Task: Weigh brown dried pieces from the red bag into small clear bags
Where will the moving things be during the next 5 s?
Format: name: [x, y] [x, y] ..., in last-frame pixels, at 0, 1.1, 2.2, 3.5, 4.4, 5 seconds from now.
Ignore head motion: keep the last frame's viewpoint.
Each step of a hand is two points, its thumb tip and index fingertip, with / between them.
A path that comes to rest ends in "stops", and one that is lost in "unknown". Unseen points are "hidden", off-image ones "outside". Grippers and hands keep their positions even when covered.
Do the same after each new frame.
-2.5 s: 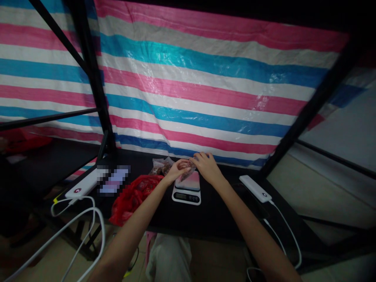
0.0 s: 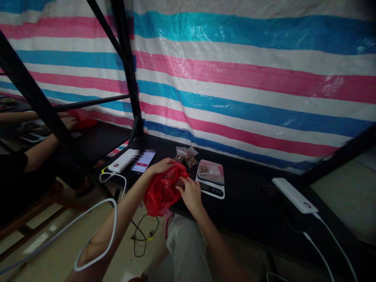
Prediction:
red plastic bag: [163, 190] [166, 198] [176, 195] [176, 193] [170, 194] [171, 192]
left hand: [176, 165]/[177, 168] [179, 174]/[178, 174] [174, 166]/[177, 166] [181, 162]/[183, 165] [172, 177]/[169, 174] [179, 172]/[180, 170]
right hand: [178, 186]/[180, 178] [181, 190]/[183, 182] [185, 189]/[187, 182] [180, 184]/[183, 179] stops

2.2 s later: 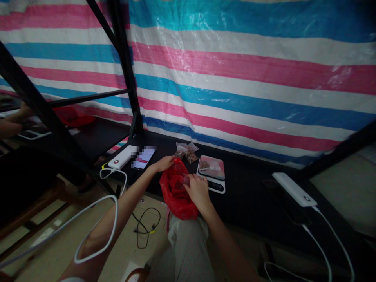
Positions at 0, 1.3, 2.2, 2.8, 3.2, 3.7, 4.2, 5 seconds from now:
left hand: [175, 162]/[178, 162] [182, 158]/[183, 160] [173, 172]/[169, 170] [179, 168]/[180, 166] [181, 170]/[180, 167] [176, 166]/[177, 165] [174, 168]/[180, 171] [172, 167]/[172, 170]

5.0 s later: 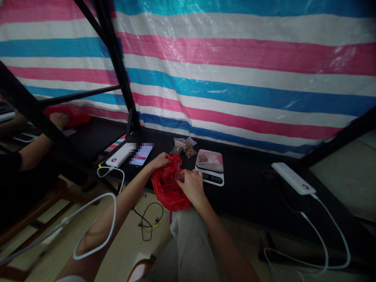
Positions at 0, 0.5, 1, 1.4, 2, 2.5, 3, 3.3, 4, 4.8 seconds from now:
red plastic bag: [169, 184] [168, 184] [170, 181] [171, 179] [167, 179] [165, 178] [165, 176] stops
small clear scoop cup: [180, 176] [180, 178] [182, 176] [183, 175] [180, 175] [171, 178] [171, 176] [173, 176] stops
left hand: [170, 162]/[170, 165] [168, 164]/[172, 158] [173, 160]/[176, 155] [176, 159]/[178, 154] [166, 165]/[163, 172] [165, 168]/[161, 170] [165, 168]/[163, 166] [168, 168]/[165, 169] [168, 168]/[165, 170] [158, 173]/[160, 165]
right hand: [178, 180]/[182, 176] [179, 182]/[183, 179] [181, 179]/[185, 176] [182, 178]/[185, 172] [177, 178]/[179, 171] [166, 181]/[171, 175] [166, 179]/[171, 174] [168, 176]/[174, 174] [168, 177]/[173, 174] [172, 180]/[173, 172]

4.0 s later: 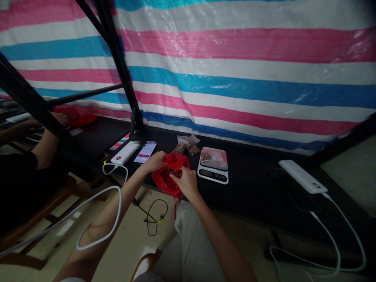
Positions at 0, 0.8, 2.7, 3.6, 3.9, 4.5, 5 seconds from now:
left hand: [171, 165]/[168, 167] [161, 171]/[163, 162] [161, 176]/[163, 177] [166, 176]/[167, 171] [172, 172]/[172, 168] [164, 171]/[169, 168] [164, 174]/[169, 171]
right hand: [171, 175]/[177, 171] [176, 177]/[177, 169] [173, 176]/[175, 168] [180, 180]/[178, 173] [177, 179]/[178, 173] [185, 175]/[183, 171] [188, 174]/[184, 171]

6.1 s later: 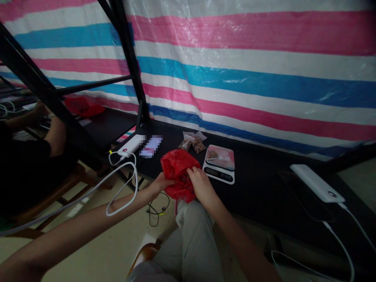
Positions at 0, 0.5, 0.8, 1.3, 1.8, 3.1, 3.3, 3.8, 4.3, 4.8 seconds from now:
red plastic bag: [179, 173] [182, 172] [182, 169] [180, 170] [182, 169] [181, 165] [179, 165] [176, 167] [176, 167] [177, 170]
small clear scoop cup: [187, 175] [191, 175] [194, 174] [193, 173] [203, 166] [211, 167] [211, 169] [205, 171] [203, 171] [202, 169]
left hand: [179, 182]/[179, 173] [183, 176]/[182, 169] [181, 170]/[182, 168] [176, 171]/[176, 168] [173, 163]/[167, 156] [191, 169]/[194, 168] [191, 165]/[194, 164] [206, 173]/[210, 173] [199, 169]/[203, 168] [175, 186]/[184, 167]
right hand: [194, 175]/[188, 173] [195, 177]/[188, 173] [196, 180]/[189, 172] [192, 179]/[192, 170] [198, 171]/[200, 163] [206, 170]/[209, 162] [206, 171]/[209, 163] [195, 174]/[197, 164] stops

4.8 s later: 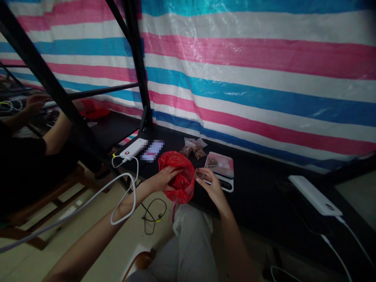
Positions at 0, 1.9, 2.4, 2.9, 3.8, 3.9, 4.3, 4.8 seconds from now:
red plastic bag: [177, 175] hidden hidden [175, 164] [173, 165] [173, 165] [175, 163] [174, 159]
small clear scoop cup: [202, 175] [191, 186] [191, 186] [192, 188] [191, 189] [191, 189] [196, 188] [246, 172]
right hand: [197, 179]/[199, 170] [189, 191]/[191, 185] [190, 192]/[192, 186] [189, 192]/[192, 186] [188, 194]/[191, 187] [188, 194]/[191, 187] [193, 193]/[196, 186] [240, 176]/[242, 167]

